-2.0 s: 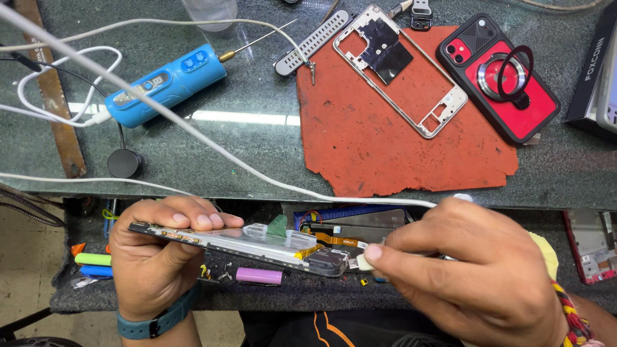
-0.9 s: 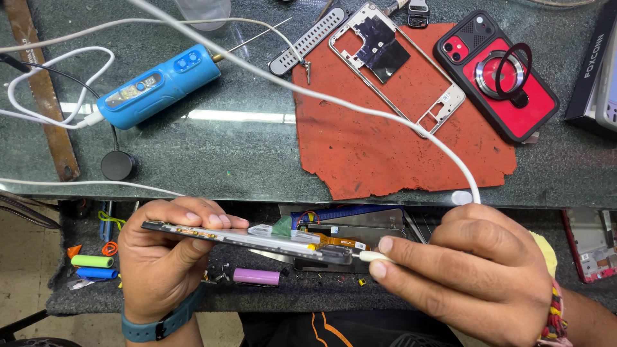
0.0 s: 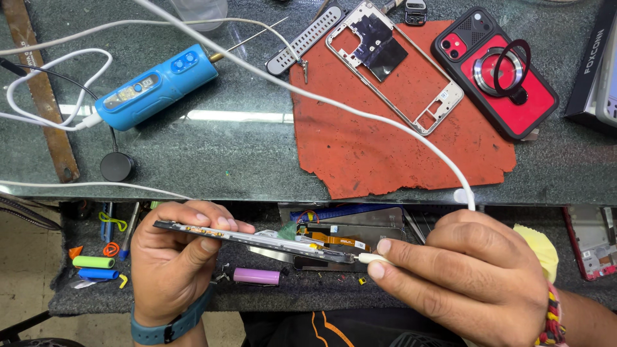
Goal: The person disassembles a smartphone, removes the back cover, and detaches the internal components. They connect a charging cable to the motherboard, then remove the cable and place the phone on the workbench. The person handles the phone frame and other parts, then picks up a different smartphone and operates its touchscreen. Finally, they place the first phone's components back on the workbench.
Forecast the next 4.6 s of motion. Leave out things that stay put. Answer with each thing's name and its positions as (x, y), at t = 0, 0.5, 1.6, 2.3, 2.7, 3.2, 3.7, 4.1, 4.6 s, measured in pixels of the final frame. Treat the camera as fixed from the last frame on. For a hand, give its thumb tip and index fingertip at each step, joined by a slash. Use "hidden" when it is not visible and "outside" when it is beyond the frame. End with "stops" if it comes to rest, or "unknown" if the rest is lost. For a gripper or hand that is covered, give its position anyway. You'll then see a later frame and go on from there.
opened smartphone with exposed battery: (255, 242) (258, 235) (370, 189) (394, 209) (409, 213) (495, 149) (467, 139) (395, 167) (392, 165)
white charging cable: (323, 99) (353, 52) (360, 3) stops
left hand: (211, 243)/(203, 223) (206, 286)/(193, 264) (395, 241)/(400, 223) (392, 258)/(414, 244) (410, 258)/(428, 245) (468, 155)/(514, 112) (403, 130)/(411, 118) (344, 176)/(360, 156) (338, 188)/(361, 162)
right hand: (404, 296)/(380, 259) (381, 200)/(391, 173) (403, 212)/(378, 194) (430, 219)/(404, 213) (481, 256)/(469, 216) (522, 184)/(545, 160) (508, 167)/(527, 149) (448, 188)/(446, 180) (444, 189)/(440, 179)

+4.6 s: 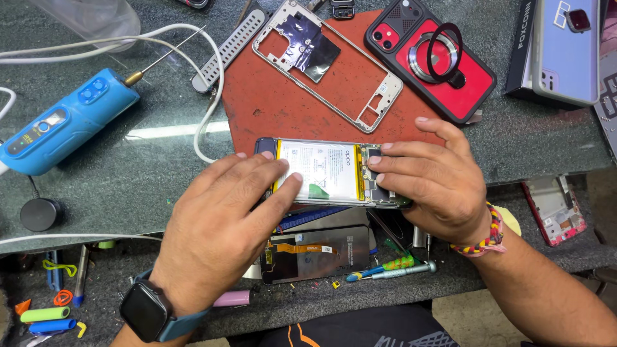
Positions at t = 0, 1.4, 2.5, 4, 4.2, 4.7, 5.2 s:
opened smartphone with exposed battery: (330, 173) (326, 172) (328, 171) (364, 139) (329, 166) stops
left hand: (274, 208)/(293, 178) (283, 200)/(294, 171) (287, 207)/(298, 175) (330, 156)/(344, 143) (324, 202)/(345, 177) (327, 218)/(348, 185) (336, 215)/(350, 184)
right hand: (390, 188)/(382, 180) (369, 203)/(368, 180) (369, 207)/(375, 184) (380, 153)/(380, 129) (374, 198)/(371, 172) (367, 211)/(369, 177) (359, 219)/(359, 157)

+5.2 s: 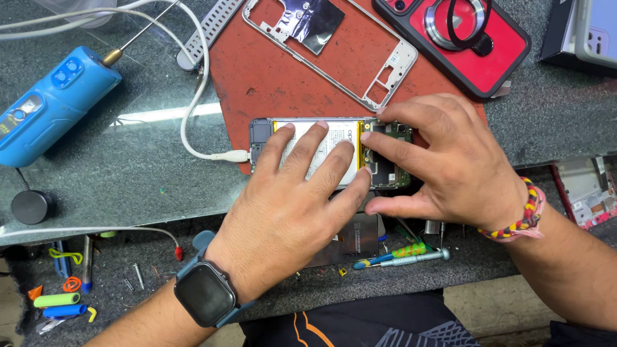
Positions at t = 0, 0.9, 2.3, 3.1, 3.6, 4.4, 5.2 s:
opened smartphone with exposed battery: (333, 153) (326, 154) (332, 150) (332, 150) (332, 150) (332, 150) (349, 166)
silver phone mid-frame: (331, 43) (331, 43) (337, 233) (179, 249) (300, 282) (536, 148) (572, 108)
left hand: (345, 205)/(361, 171) (347, 207)/(358, 173) (271, 244)/(229, 204) (147, 270)/(158, 250) (270, 295)/(283, 270) (345, 216)/(344, 174) (338, 207)/(354, 160)
right hand: (371, 209)/(373, 139) (380, 148)/(387, 106) (472, 252)/(468, 237) (495, 198)/(500, 178) (495, 251)/(489, 221) (542, 247)/(544, 223) (539, 189)/(554, 171)

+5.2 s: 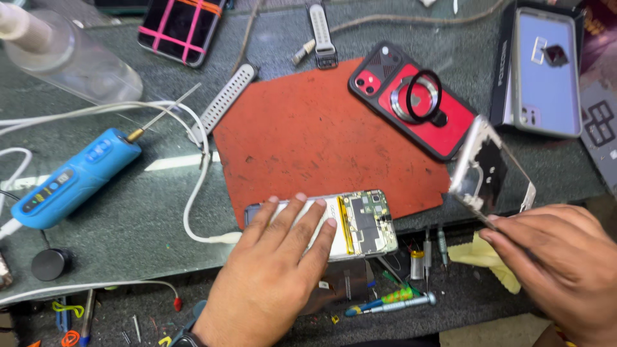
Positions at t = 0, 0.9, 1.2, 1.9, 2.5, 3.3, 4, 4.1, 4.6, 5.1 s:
opened smartphone with exposed battery: (323, 227) (307, 168) (299, 140) (279, 115) (281, 157) (275, 167) stops
silver phone mid-frame: (494, 173) (467, 159) (466, 159) (475, 162) outside (343, 305) (329, 294) stops
red and black phone case with ring stand: (415, 101) (415, 101) (415, 101) (415, 101) (415, 101) (415, 101) outside outside (396, 8) (396, 8)
left hand: (314, 264)/(325, 222) (306, 166)/(298, 162) (292, 145)/(270, 152) (278, 123)/(259, 122) (281, 197)/(282, 164) (301, 300)/(321, 282) (300, 290)/(310, 268) (303, 290)/(311, 267) stops
right hand: (489, 239)/(497, 223) (466, 212)/(473, 195) (465, 211)/(472, 196) (478, 209)/(485, 196) (584, 220)/(588, 214) (418, 196)/(424, 161) (413, 5)/outside (387, 20)/outside (552, 38)/(576, 18) (578, 93)/(589, 79)

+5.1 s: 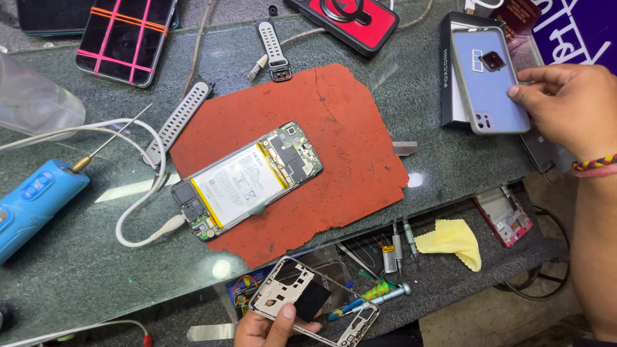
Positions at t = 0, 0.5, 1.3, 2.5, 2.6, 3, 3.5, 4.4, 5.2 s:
light blue phone case: (489, 80) (541, 119) (399, 189) (400, 188) (400, 188) (400, 188) (403, 186) (496, 75) (496, 75)
small black camera lens cover: (493, 61) (536, 86) (393, 162) (356, 99) stops
silver SIM tray: (477, 61) (520, 92) (377, 168) (377, 168) (377, 168) (372, 171) (276, 118) stops
grey phone back cover: (542, 152) (542, 152) (542, 152) (542, 152) (542, 152) (542, 152) (542, 152) (542, 152) (589, 110)
right hand: (517, 91)/(524, 78) (573, 130)/(576, 117) (411, 189)/(409, 159) (392, 133)/(388, 116) (391, 162)/(389, 145) (382, 179)/(388, 165) (416, 175)/(416, 142) (549, 88)/(574, 56) (562, 147)/(604, 88)

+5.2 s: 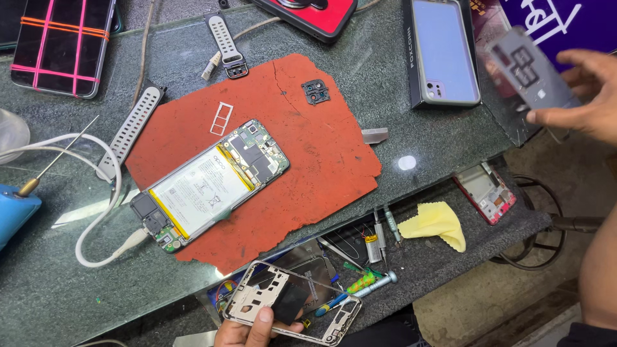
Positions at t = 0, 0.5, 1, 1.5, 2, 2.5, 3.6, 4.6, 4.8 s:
silver phone mid-frame: (292, 305) (292, 303) (293, 301) (292, 303) (299, 308) outside outside outside outside
light blue phone case: (445, 50) (445, 50) (446, 70) (496, 84) (524, 101) (516, 124) stops
grey phone back cover: (535, 82) (453, 48) (434, 32) (489, 38) (508, 86) (504, 94) stops
black Foxconn box: (437, 51) (437, 51) (434, 65) (485, 66) (507, 97) (497, 106) stops
light blue metal screwdriver: (372, 287) (372, 287) (372, 287) (372, 287) (372, 287) (372, 287) (379, 267) (423, 213) (423, 213)
dark metal tweezers: (339, 254) (339, 254) (339, 254) (339, 254) (339, 254) (339, 254) (339, 254) (341, 256) (354, 243)
left hand: (265, 306)/(272, 287) (263, 306)/(266, 288) (263, 306)/(269, 290) (263, 308)/(269, 291) (271, 312)/(280, 295) outside/(158, 325) outside/(144, 346) outside/(173, 346) outside
right hand: (528, 120)/(562, 57) (451, 84)/(475, 18) (411, 64)/outside (466, 75)/(497, 14) (497, 116)/(528, 61) (422, 250)/(413, 225) (416, 265)/(411, 241) (363, 276)/(362, 246) (376, 251)/(376, 238)

